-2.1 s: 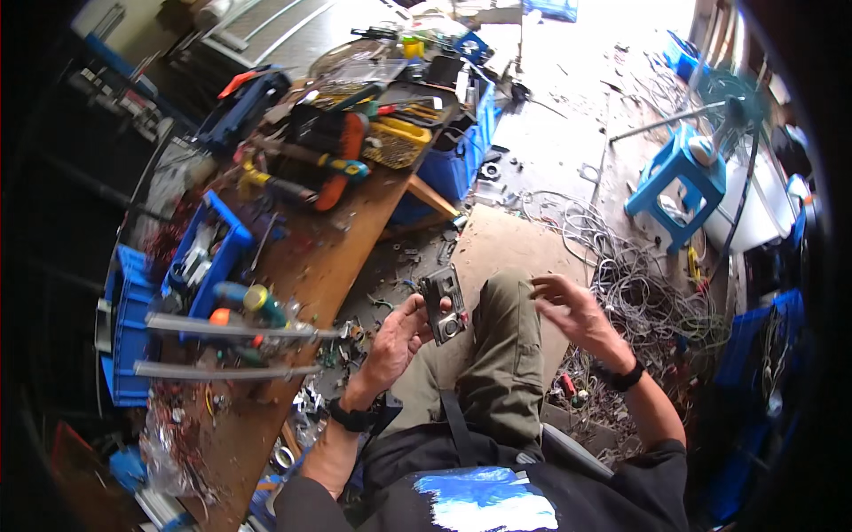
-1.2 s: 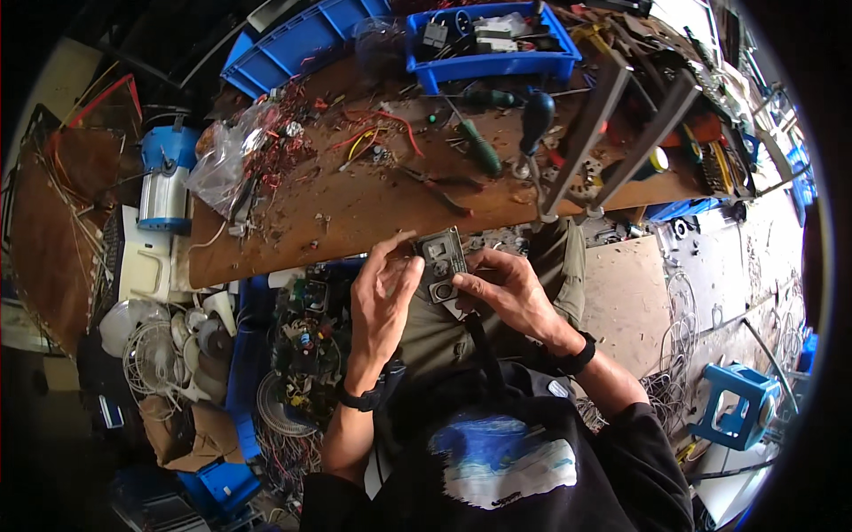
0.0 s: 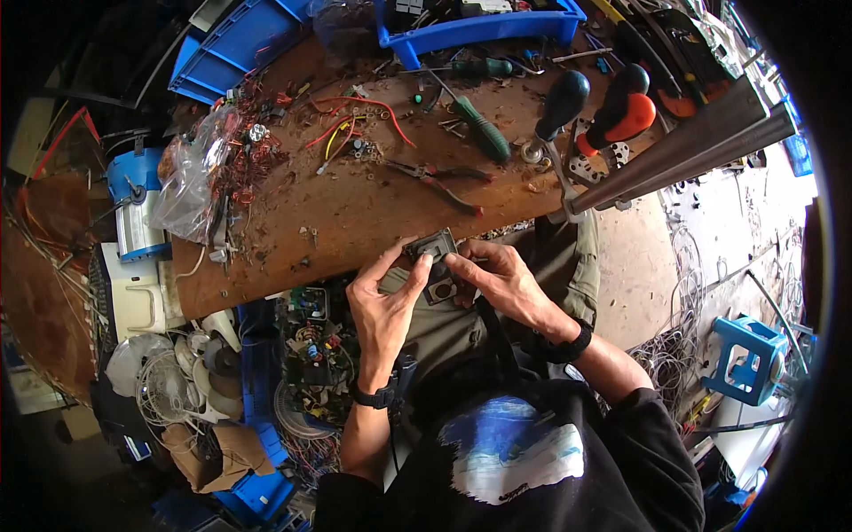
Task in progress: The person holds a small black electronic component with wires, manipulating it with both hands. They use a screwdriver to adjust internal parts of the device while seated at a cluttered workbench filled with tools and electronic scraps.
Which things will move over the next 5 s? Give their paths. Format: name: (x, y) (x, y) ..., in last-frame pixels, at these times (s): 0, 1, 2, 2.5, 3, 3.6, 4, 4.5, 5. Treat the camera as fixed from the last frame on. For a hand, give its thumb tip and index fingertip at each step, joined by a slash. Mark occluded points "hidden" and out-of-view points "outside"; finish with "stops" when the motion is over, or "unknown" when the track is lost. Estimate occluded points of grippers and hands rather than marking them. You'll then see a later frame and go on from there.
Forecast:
left hand: (425, 258)/(414, 240) (429, 261)/(415, 241) (406, 262)/(409, 258) (403, 259)/(407, 261) (409, 265)/(412, 263) (436, 270)/(417, 262) (427, 268)/(414, 266) (413, 272)/(401, 259) (435, 283)/(409, 280)
right hand: (450, 259)/(458, 279) (449, 283)/(455, 266) (460, 273)/(452, 252) (456, 271)/(453, 257) (459, 265)/(458, 253) (461, 266)/(454, 234) (458, 270)/(448, 237) (460, 284)/(453, 251) (463, 292)/(469, 224)

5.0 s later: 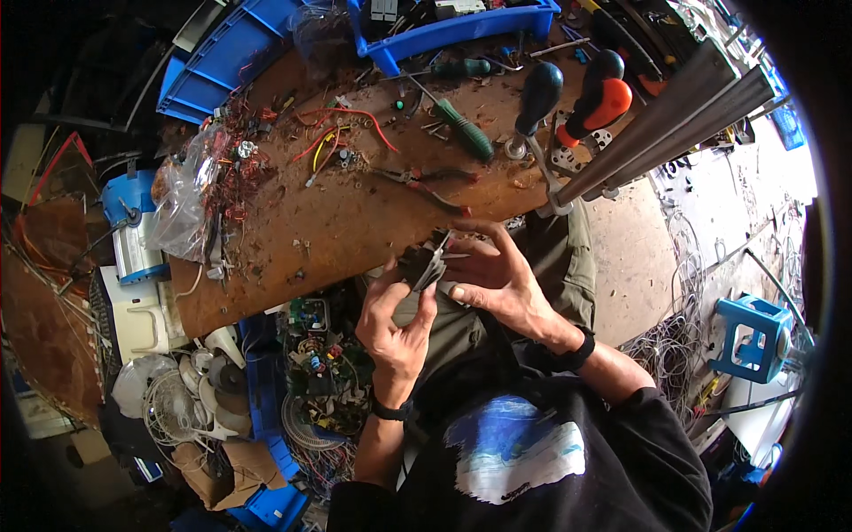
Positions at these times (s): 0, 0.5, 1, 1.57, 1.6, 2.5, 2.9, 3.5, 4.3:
black switch and socket panel with red wires: (429, 265) (441, 254) (438, 253) (434, 254) (435, 254) (440, 257) (441, 261) (442, 268) (447, 266)
left hand: (427, 286)/(401, 284) (444, 286)/(439, 277) (451, 289)/(451, 278) (438, 279)/(418, 260) (437, 279)/(417, 260) (419, 285)/(399, 268) (412, 279)/(402, 263) (403, 273)/(398, 264) (415, 282)/(397, 264)
right hand: (455, 292)/(456, 224) (466, 269)/(454, 241) (472, 260)/(454, 246) (473, 256)/(453, 247) (473, 256)/(453, 247) (479, 257)/(452, 243) (485, 254)/(457, 243) (477, 261)/(448, 243) (485, 247)/(451, 252)

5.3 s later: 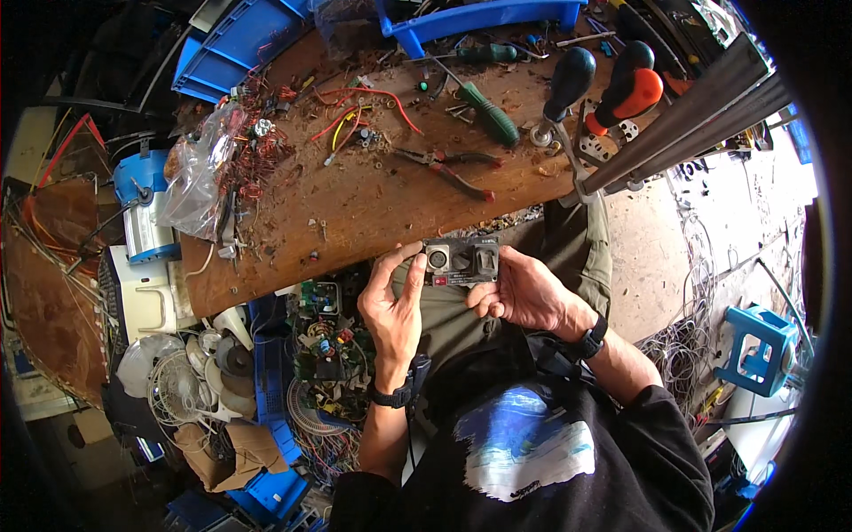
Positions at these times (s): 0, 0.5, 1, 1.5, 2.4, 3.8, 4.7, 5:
black switch and socket panel with red wires: (461, 261) (461, 262) (461, 261) (460, 257) (451, 283) (443, 257) (444, 261) (448, 264)
left hand: (418, 261)/(415, 250) (420, 262)/(416, 250) (421, 264)/(416, 247) (438, 276)/(420, 237) (439, 275)/(434, 222) (444, 291)/(410, 240) (446, 290)/(415, 243) (448, 293)/(418, 247)
right hand: (498, 243)/(458, 264) (499, 243)/(460, 264) (497, 245)/(459, 266) (500, 241)/(462, 262) (477, 267)/(459, 255) (474, 241)/(472, 235) (473, 240)/(474, 238) (470, 240)/(481, 245)

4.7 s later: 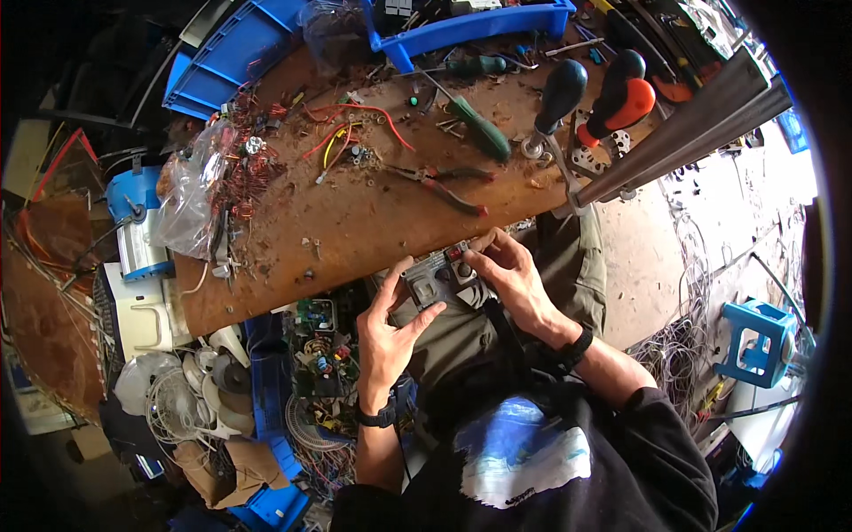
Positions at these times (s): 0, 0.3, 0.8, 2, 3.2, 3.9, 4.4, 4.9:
left hand: (442, 306)/(410, 260) (444, 308)/(413, 263) (446, 309)/(414, 264) (447, 310)/(417, 262) (441, 309)/(404, 258) (442, 313)/(407, 262) (438, 308)/(407, 263) (410, 292)/(401, 264)

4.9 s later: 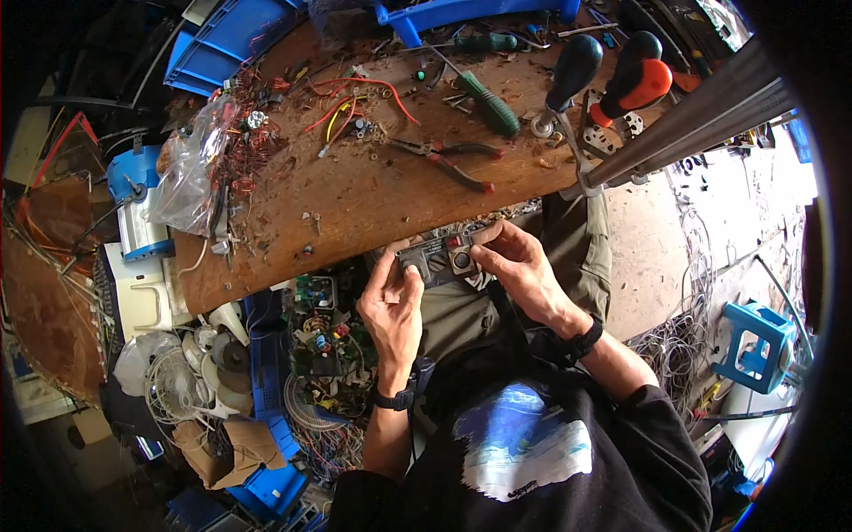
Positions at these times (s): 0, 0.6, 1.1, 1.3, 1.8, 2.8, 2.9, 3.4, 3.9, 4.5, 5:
black switch and socket panel with red wires: (439, 259) (444, 258) (445, 258) (444, 258) (445, 258) (452, 263) (451, 264) (455, 266) stops
left hand: (411, 270)/(403, 241) (417, 274)/(410, 235) (436, 278)/(412, 236) (432, 277)/(409, 234) (432, 280)/(409, 233) (470, 291)/(434, 239) (468, 288)/(436, 235) (480, 292)/(456, 238) (470, 286)/(456, 239) (464, 283)/(453, 247) (461, 282)/(456, 245)
right hand: (475, 249)/(475, 246) (484, 241)/(479, 240) (484, 245)/(481, 242) (483, 245)/(481, 243) (481, 249)/(482, 245) (467, 256)/(461, 243) (466, 260)/(462, 243) (480, 263)/(463, 254) stops

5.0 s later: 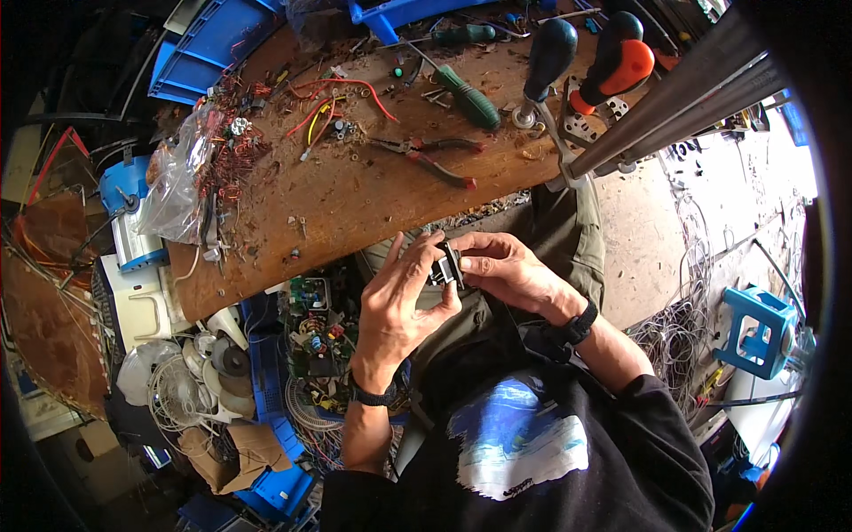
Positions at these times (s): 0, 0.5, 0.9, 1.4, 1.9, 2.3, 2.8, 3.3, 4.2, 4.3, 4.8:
black switch and socket panel with red wires: (445, 266) (445, 268) (436, 275) (436, 278) (435, 276) (436, 271) (437, 269) (442, 271) (437, 257) (435, 256) (431, 247)
left hand: (447, 280)/(439, 243) (458, 283)/(445, 250) (444, 294)/(415, 257) (441, 294)/(412, 259) (441, 290)/(422, 251) (444, 282)/(428, 247) (449, 275)/(434, 243) (455, 274)/(449, 249) (445, 279)/(434, 261) stops
right hand: (466, 261)/(442, 249) (470, 269)/(444, 250) (472, 276)/(440, 250) (473, 279)/(438, 253) (471, 272)/(444, 259) (468, 255)/(442, 256) stops

